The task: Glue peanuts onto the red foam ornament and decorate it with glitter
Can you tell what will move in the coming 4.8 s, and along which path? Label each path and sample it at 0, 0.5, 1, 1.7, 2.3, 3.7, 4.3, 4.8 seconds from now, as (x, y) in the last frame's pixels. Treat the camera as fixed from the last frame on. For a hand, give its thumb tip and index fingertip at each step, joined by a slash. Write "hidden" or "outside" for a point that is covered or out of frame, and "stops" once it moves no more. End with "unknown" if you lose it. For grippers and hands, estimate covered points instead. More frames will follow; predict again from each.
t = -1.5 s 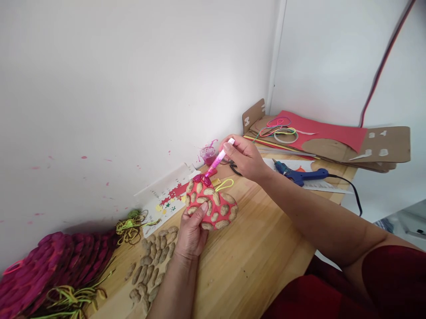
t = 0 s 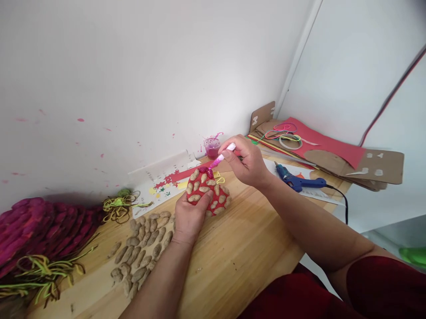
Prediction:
left hand: (213, 190)/(207, 187) (213, 191)/(208, 187) (213, 191)/(207, 187) (211, 190)/(205, 186) (211, 190)/(206, 186) (210, 189)/(204, 185) (207, 186)/(202, 182) (204, 186)/(199, 180)
right hand: (222, 151)/(220, 156) (218, 157)/(217, 161) (219, 156)/(218, 159) (221, 152)/(220, 157) (220, 154)/(219, 159) (220, 153)/(219, 158) (214, 163)/(214, 167) (215, 164)/(214, 167)

